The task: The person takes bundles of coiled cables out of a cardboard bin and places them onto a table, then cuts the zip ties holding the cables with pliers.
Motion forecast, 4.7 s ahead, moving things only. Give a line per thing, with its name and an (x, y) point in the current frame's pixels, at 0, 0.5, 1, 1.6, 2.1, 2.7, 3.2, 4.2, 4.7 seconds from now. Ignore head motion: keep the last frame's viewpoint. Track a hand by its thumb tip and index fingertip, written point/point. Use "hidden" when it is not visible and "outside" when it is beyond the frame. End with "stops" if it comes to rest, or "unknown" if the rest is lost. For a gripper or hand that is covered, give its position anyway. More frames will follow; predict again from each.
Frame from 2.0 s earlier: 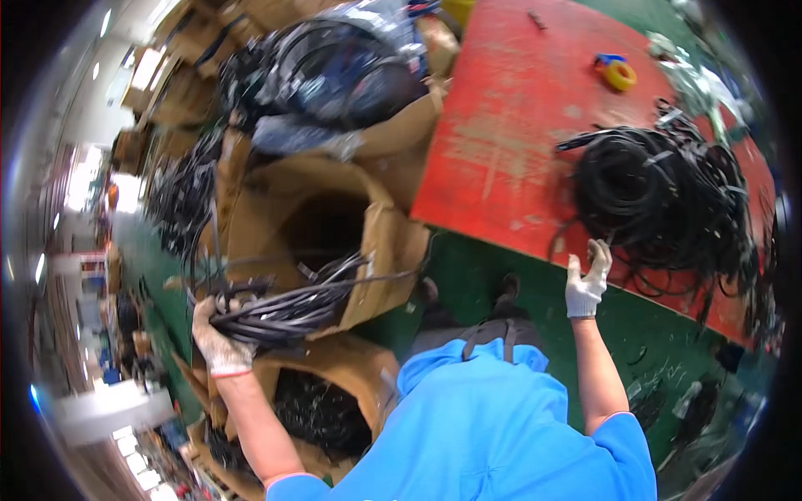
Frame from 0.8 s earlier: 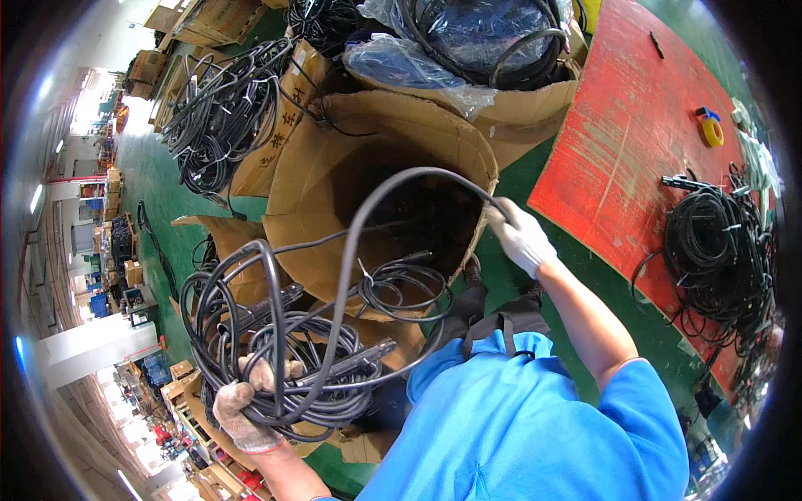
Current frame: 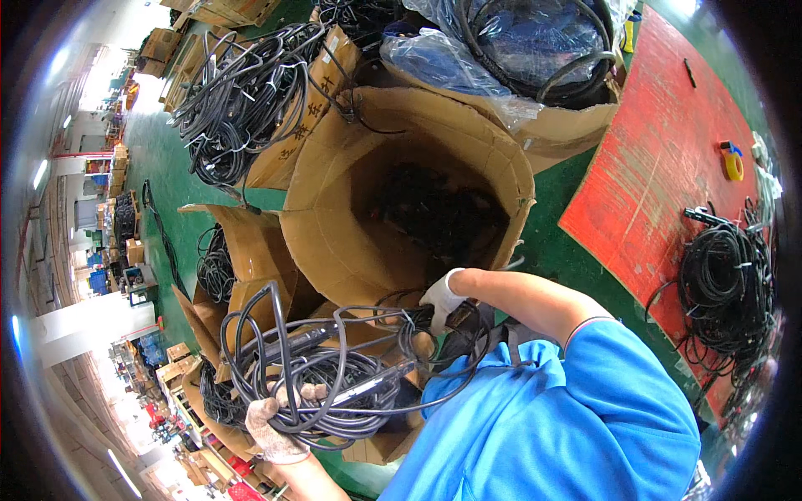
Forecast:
large tangled bunch of black cables: (328, 380) (304, 342) (153, 320) hidden hidden (717, 233) (714, 232) (709, 222) (709, 222)
long loose black cable with clamp: hidden hidden hidden (655, 361) (699, 322) hidden hidden (620, 241) (620, 241)
left hand: (263, 402)/(281, 399) (216, 403)/(234, 393) (90, 448)/(108, 442) unknown
right hand: (434, 336)/(431, 316) (448, 279)/(444, 268) unknown

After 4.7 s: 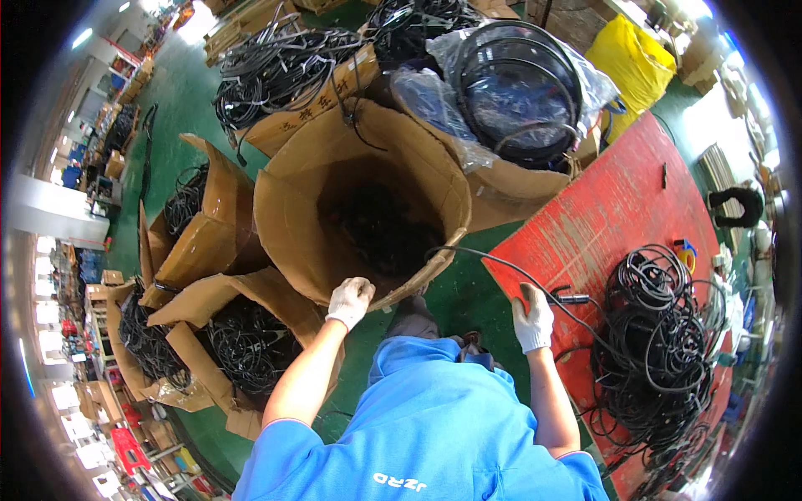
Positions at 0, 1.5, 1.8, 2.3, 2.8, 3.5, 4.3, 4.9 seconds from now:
long loose black cable with clamp: (566, 298) (529, 268) (534, 269) (538, 261) (591, 324) (556, 406) (584, 324) (559, 300)
small tied black cable bundle: hidden (413, 265) (405, 257) (356, 225) (493, 184) hidden hidden hidden
left hand: (371, 287)/(368, 288) (416, 272)/(416, 266) (404, 275)/(400, 276) (349, 242)/(344, 248) (485, 176)/(481, 185) (606, 425)/(611, 416) (474, 224)/(469, 219) (539, 286)/(538, 274)
right hand: (518, 301)/(525, 285) (477, 280)/(485, 287) (495, 287)/(500, 288) (542, 292)/(537, 279) (621, 450)/(629, 431) (568, 454)/(575, 442) (671, 386)/(672, 380) (590, 343)/(599, 344)

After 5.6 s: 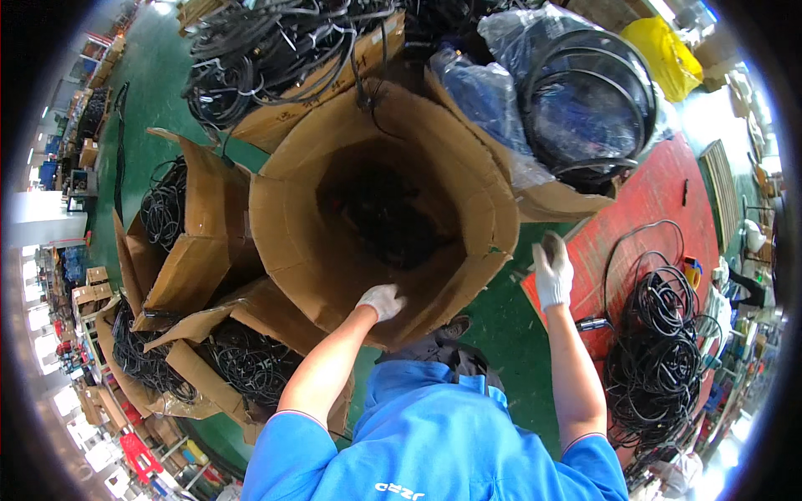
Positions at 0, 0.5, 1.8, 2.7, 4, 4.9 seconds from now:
coiled black cable bundle: (401, 232) (401, 232) (407, 239) (364, 216) (686, 396) (684, 368)
left hand: (406, 299)/(396, 293) (417, 251)/(404, 233) (418, 260)/(416, 249) (368, 241)/(364, 238) (665, 415)/(684, 400) (521, 287)/(527, 272)
right hand: (537, 249)/(546, 238) (517, 240)/(547, 222) (518, 242)/(527, 217) (498, 221)/(521, 207) (464, 436)/(459, 434) (597, 373)/(600, 365)

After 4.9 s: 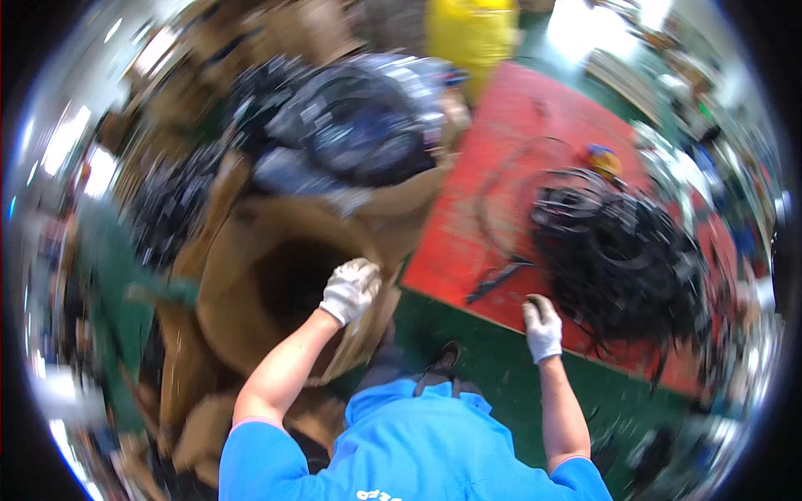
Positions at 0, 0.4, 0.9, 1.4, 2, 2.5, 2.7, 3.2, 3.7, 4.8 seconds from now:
black cable coil with brass connector: hidden hidden hidden (332, 301) (316, 304) (291, 322) (252, 319) (209, 338) (323, 379) (663, 441)
left hand: (378, 288)/(375, 274) (324, 363)/(321, 361) (334, 319)/(331, 317) (342, 308)/(334, 304) (330, 318)/(323, 311) (291, 343)/(287, 344) (247, 348)/(251, 347) (201, 409)/(203, 384) outside/(300, 485) (648, 460)/(650, 447)
right hand: (526, 309)/(527, 301) (393, 267)/(398, 247) (370, 250)/(375, 222) (402, 230)/(412, 203) (372, 251)/(374, 223) (364, 271)/(366, 247) (422, 322)/(421, 307) (459, 333)/(459, 324) (480, 345)/(458, 324) (668, 469)/(668, 440)

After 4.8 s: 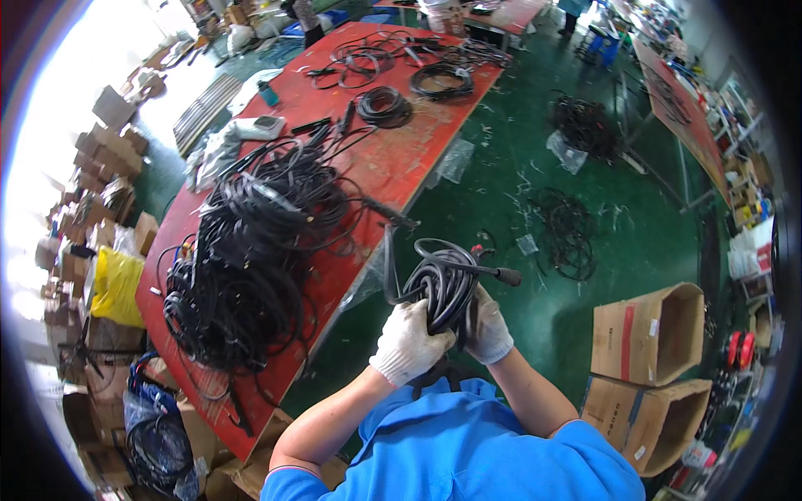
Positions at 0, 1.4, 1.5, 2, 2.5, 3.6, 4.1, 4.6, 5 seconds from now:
black cable coil with brass connector: (441, 288) (339, 9) (346, 37) (361, 62) stops
black cable coil with clamps: (297, 483) (297, 483) (297, 483) (297, 483) (297, 483) (297, 483) (297, 483) (297, 483) (314, 479)
left hand: (447, 337)/(438, 318) (387, 265)/(377, 268) (396, 282)/(387, 286) (410, 312)/(403, 317) (431, 376)/(423, 376) outside outside (314, 481)/(310, 485) (325, 473)/(326, 475)
right hand: (491, 300)/(451, 271) (356, 0)/(345, 2) (355, 27)/(347, 34) (373, 103)/(372, 102) (359, 309)/(349, 306) (278, 493)/(273, 490) (232, 459)/(226, 452) (232, 463)/(219, 446) (235, 451)/(221, 442)

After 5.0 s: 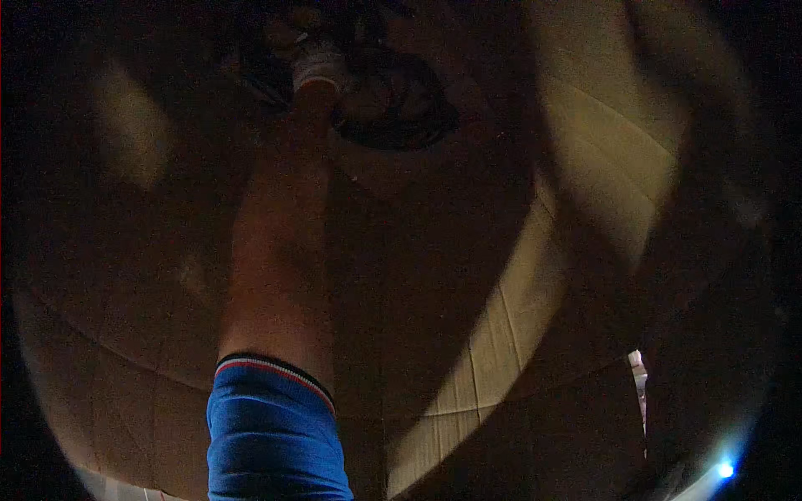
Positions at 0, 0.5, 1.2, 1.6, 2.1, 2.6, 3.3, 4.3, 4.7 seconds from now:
black cable coil with red plug: (391, 100) (391, 100) (435, 211) outside outside outside (457, 444) (492, 430) (530, 436)
black cable coil with clamps: (307, 38) (289, 27) (376, 180) outside outside hidden outside (577, 489) (601, 467)
left hand: (332, 76)/(319, 68) (311, 72)/(328, 72) (368, 200)/(342, 173) outside outside unknown
right hand: (629, 463)/(656, 461) (645, 432)/(674, 425) (685, 418)/(734, 380) outside outside outside (468, 452)/(465, 452) (492, 438)/(492, 436) (530, 445)/(529, 442)

